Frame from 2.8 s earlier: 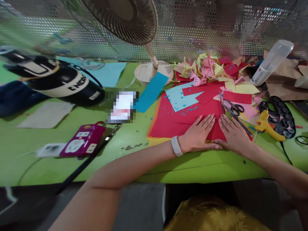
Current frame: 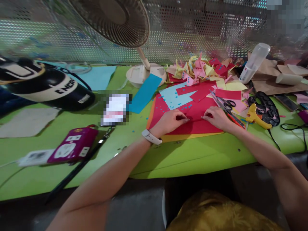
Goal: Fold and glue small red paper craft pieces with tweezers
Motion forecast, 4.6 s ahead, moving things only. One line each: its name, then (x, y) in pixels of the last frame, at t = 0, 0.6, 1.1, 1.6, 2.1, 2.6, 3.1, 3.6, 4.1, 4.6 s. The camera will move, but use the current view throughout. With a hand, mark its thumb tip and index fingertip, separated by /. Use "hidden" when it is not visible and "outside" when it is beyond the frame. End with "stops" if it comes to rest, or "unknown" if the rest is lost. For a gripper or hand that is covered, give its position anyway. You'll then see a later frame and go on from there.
folded red paper piece: (195, 126) (201, 125) (202, 125) (203, 124) (205, 124) (203, 126) (195, 129) (195, 129) (200, 127) (199, 128)
left hand: (190, 119)/(187, 121) (199, 128)/(196, 114) (207, 136)/(199, 117) (208, 135)/(200, 114) unknown
right hand: (202, 117)/(204, 117) (203, 117)/(206, 118) (204, 117)/(207, 118) (205, 115)/(208, 118) (205, 115)/(209, 118) (208, 111)/(213, 114) (187, 147)/(195, 120) (188, 144)/(196, 120) (195, 140)/(206, 120) (194, 139)/(198, 118)

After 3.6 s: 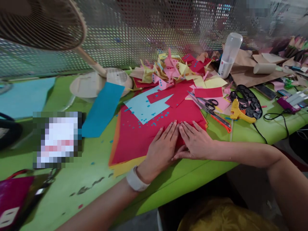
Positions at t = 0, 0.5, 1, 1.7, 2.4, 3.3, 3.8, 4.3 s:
folded red paper piece: (179, 139) (184, 135) (183, 135) (176, 136) (176, 135) (176, 134) (179, 134) (173, 136)
left hand: (183, 145)/(181, 125) (187, 145)/(180, 125) (186, 144)/(181, 125) (179, 148)/(164, 127) (179, 147)/(166, 125) (178, 146)/(165, 126) (182, 127)/(167, 136) (155, 137)/(136, 147)
right hand: (172, 158)/(179, 127) (181, 151)/(191, 125) (178, 150)/(181, 124) (184, 142)/(185, 120) (168, 132)/(181, 130) (188, 122)/(201, 122) (184, 127)/(197, 126) (186, 124)/(198, 125)

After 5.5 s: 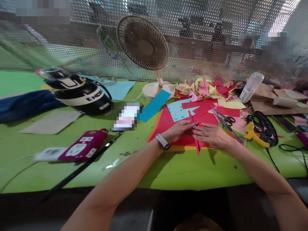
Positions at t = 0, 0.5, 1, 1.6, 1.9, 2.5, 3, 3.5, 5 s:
folded red paper piece: (195, 132) (196, 130) (198, 125) (200, 127) (199, 125) (200, 129) (199, 121) (200, 123) (200, 124)
left hand: (197, 125)/(196, 127) (198, 123)/(196, 124) (197, 124)/(199, 125) (203, 130)/(205, 130) (202, 129)/(203, 130) (202, 129)/(203, 132) (195, 120)/(195, 124) (197, 122)/(197, 125) (203, 128)/(202, 127)
right hand: (203, 139)/(192, 138) (203, 138)/(193, 139) (200, 131)/(199, 128) (199, 132)/(200, 132) (200, 131)/(199, 129) (199, 131)/(200, 132) (204, 120)/(208, 113) (205, 120)/(205, 121) (204, 123)/(205, 123)

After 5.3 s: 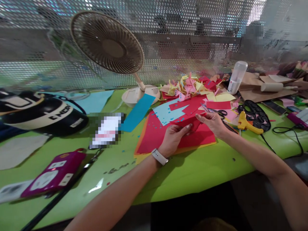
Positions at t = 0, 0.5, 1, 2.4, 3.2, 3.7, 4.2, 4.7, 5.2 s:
folded red paper piece: (191, 122) (191, 124) (192, 121) (191, 123) (191, 113) (189, 116) (188, 115) (184, 118) (180, 114)
black-handled scissors: (220, 113) (220, 113) (220, 113) (220, 113) (219, 112) (219, 112) (225, 108) (202, 114) (197, 128)
left hand: (192, 125)/(192, 126) (192, 125)/(190, 128) (192, 125)/(192, 126) (193, 130)/(191, 124) (186, 120)/(185, 122) (185, 121)/(185, 123) (183, 120)/(179, 124) (179, 119)/(178, 122) (180, 116)/(181, 121)
right hand: (197, 114)/(198, 122) (193, 120)/(206, 126) (195, 115)/(203, 124) (197, 119)/(200, 124) (205, 111)/(204, 114) (221, 117)/(223, 114) (228, 112)/(230, 111) (203, 119)/(205, 119) (196, 136)/(202, 135)

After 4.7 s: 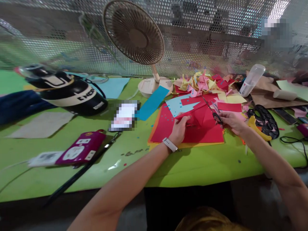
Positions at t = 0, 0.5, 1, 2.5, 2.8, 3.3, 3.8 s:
folded red paper piece: (195, 116) (193, 111) (189, 105) (193, 109) stops
black-handled scissors: (215, 114) (209, 127) (207, 131) stops
left hand: (191, 116)/(189, 118) (192, 113)/(192, 118) (184, 108)/(183, 108) (191, 110)/(189, 117) (191, 110)/(189, 117) (191, 110)/(190, 117) (191, 110)/(190, 115)
right hand: (214, 118)/(215, 118) (206, 134)/(210, 133) (205, 141)/(211, 139) (203, 139)/(212, 140) stops

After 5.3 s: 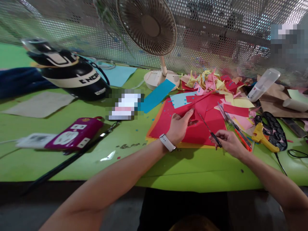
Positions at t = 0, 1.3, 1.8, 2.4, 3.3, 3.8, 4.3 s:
folded red paper piece: (198, 107) (200, 108) (202, 109) stops
left hand: (196, 109)/(192, 113) (199, 110)/(195, 119) (200, 112)/(198, 118) (202, 115)/(200, 120) (203, 115)/(201, 121) (202, 115)/(202, 118) (202, 114)/(201, 118)

